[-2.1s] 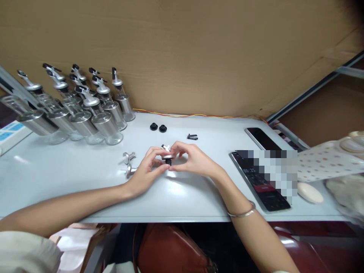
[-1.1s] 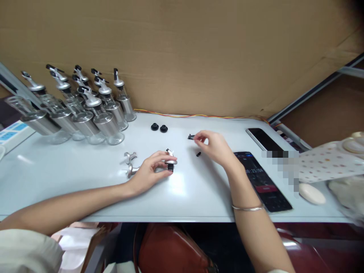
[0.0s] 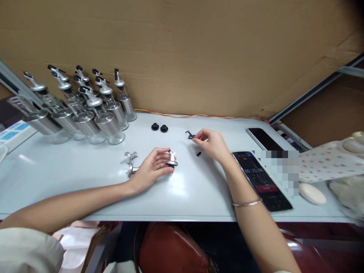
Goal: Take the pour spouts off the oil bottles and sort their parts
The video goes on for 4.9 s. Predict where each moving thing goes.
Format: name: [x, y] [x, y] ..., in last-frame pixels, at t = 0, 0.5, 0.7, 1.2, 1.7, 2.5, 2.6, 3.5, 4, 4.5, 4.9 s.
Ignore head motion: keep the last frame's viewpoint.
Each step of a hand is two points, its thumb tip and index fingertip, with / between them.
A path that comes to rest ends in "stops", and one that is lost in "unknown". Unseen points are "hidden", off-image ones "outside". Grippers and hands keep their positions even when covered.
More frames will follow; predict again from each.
black spout lever: [190, 134] [173, 146] [172, 150] [172, 146] [171, 146] [171, 146] [171, 145] [174, 145] [172, 144] stops
left hand: [174, 169]/[169, 152] [172, 167]/[167, 148] [171, 165]/[167, 147] [171, 165]/[167, 147] [171, 165]/[167, 145] [170, 163]/[168, 144] [169, 163]/[167, 143] [172, 167]/[170, 144] [170, 165]/[169, 144] [169, 162]/[167, 143] [169, 162]/[168, 144]
right hand: [194, 140]/[195, 142] [177, 152]/[181, 150] [176, 153]/[173, 151] [176, 150]/[175, 148] [176, 149]/[174, 149] [175, 152]/[174, 152] [174, 152]/[175, 153] [177, 148]/[179, 147] [175, 148]/[178, 149] [173, 152]/[175, 151] [174, 149]/[174, 147]

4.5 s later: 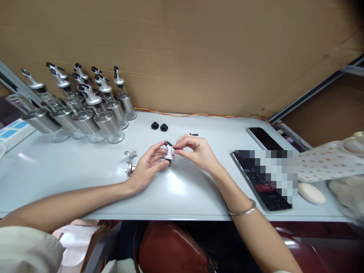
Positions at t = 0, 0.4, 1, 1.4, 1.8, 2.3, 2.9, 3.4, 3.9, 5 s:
silver pour spout with black stopper: [169, 155] [169, 155] [169, 155] [168, 154] [169, 156] [167, 154] [175, 142] [188, 133] [196, 129] [193, 129]
black spout lever: [169, 144] [170, 144] [170, 144] [168, 144] [168, 147] [167, 146] [174, 130] [189, 122] [198, 117] [197, 115]
glass oil bottle with steel sleeve: [87, 124] [87, 124] [87, 124] [87, 124] [87, 124] [87, 124] [87, 124] [82, 124] hidden [175, 165]
left hand: [169, 161]/[167, 142] [169, 161]/[168, 143] [169, 162]/[167, 142] [168, 160]/[166, 142] [169, 162]/[165, 147] [167, 161]/[164, 144] [151, 133]/[158, 118] [82, 102]/[76, 105] unknown
right hand: [172, 151]/[175, 151] [174, 148]/[174, 146] [173, 150]/[173, 143] [170, 158]/[167, 147] [169, 163]/[168, 151] [169, 161]/[172, 152] [176, 147]/[171, 144] [189, 132]/[186, 135] [195, 128]/[190, 129] [177, 153]/[179, 132]

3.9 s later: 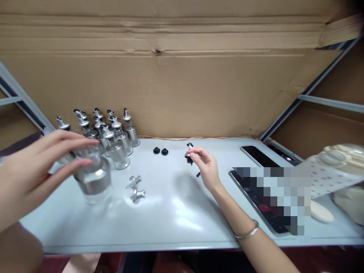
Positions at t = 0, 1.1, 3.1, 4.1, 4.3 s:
silver pour spout with black stopper: [190, 154] [185, 156] [89, 133] stops
black spout lever: [190, 145] [186, 146] [85, 127] stops
glass oil bottle with steel sleeve: hidden [176, 187] [97, 155] stops
right hand: [190, 153]/[186, 154] [176, 175]/[175, 159] [194, 158]/[197, 145] [185, 162]/[179, 165] [191, 158]/[186, 159]

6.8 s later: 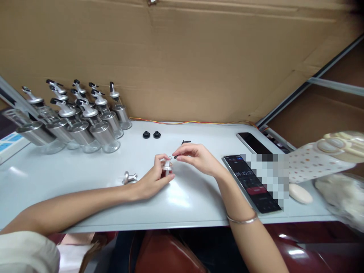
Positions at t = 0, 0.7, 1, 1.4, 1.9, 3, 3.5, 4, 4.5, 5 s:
silver pour spout: [168, 165] [168, 166] [168, 166] [169, 166] [168, 166] [168, 167] [169, 169] [170, 171] [172, 159] [180, 153]
black ribbed stopper: [146, 135] [146, 135] [146, 135] [146, 135] [146, 135] [146, 135] [146, 135] [146, 135] [146, 135] [168, 151]
left hand: [174, 175]/[171, 162] [172, 176]/[171, 160] [173, 175]/[171, 160] [173, 176]/[171, 160] [175, 173]/[173, 157] [176, 175]/[176, 162] [176, 178]/[176, 162] [173, 183]/[179, 155] [145, 136]/[147, 130] [167, 150]/[161, 151]
right hand: [177, 158]/[174, 158] [175, 161]/[177, 159] [175, 160]/[177, 160] [174, 162]/[175, 160] [174, 160]/[173, 159] [173, 163]/[174, 156] [172, 169]/[171, 157] [172, 163]/[171, 163] [174, 155]/[172, 159] [179, 153]/[184, 154]

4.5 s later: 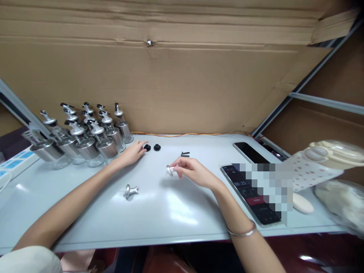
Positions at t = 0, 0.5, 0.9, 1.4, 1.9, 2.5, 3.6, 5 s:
silver pour spout: [171, 171] [179, 165] [176, 167] [175, 165] [174, 166] [174, 172] [171, 163] [171, 168]
silver pour spout: [131, 191] [131, 191] [131, 191] [131, 177] [141, 170] stops
black ribbed stopper: [147, 148] [167, 163] [167, 170] [167, 164] [167, 166] [167, 171] [165, 164] [169, 172]
left hand: [146, 149]/[148, 143] [167, 162]/[161, 164] [168, 172]/[164, 170] [168, 168]/[166, 162] [168, 170]/[168, 164] [167, 174]/[169, 170] [167, 169]/[163, 165] [172, 175]/[167, 178]
right hand: [173, 167]/[172, 171] [177, 165]/[182, 166] [176, 167]/[180, 168] [174, 169]/[177, 167] [174, 169]/[176, 171] [175, 175]/[177, 176] [172, 168]/[169, 162] [174, 177]/[168, 171]

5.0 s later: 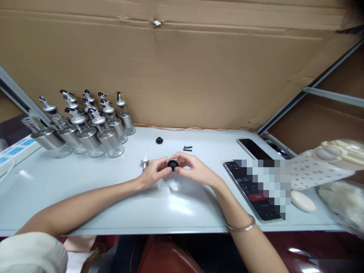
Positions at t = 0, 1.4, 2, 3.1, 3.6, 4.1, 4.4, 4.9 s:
silver pour spout: [173, 162] [174, 164] [173, 165] [171, 153] [177, 151] [179, 147] [171, 163] [164, 156]
small black spout tip: hidden hidden hidden [167, 153] [171, 147] [178, 138] [183, 147] [167, 146]
black ribbed stopper: [172, 165] [173, 168] [173, 168] [175, 156] [182, 158] [179, 155] [161, 171] [161, 166]
glass oil bottle with steel sleeve: [71, 136] [71, 136] [71, 136] hidden [69, 138] [118, 199] [155, 192] [154, 185]
left hand: [174, 169]/[169, 171] [174, 170]/[169, 174] [172, 171]/[164, 172] [92, 106]/[99, 100] [70, 122]/[68, 123] [107, 189]/[104, 177] [161, 191]/[164, 176] [172, 177]/[173, 151]
right hand: [176, 171]/[170, 165] [179, 172]/[173, 168] [178, 173]/[173, 169] [176, 161]/[172, 150] [180, 151]/[183, 152] [180, 153]/[175, 148] [173, 178]/[167, 167] [169, 167]/[166, 164]

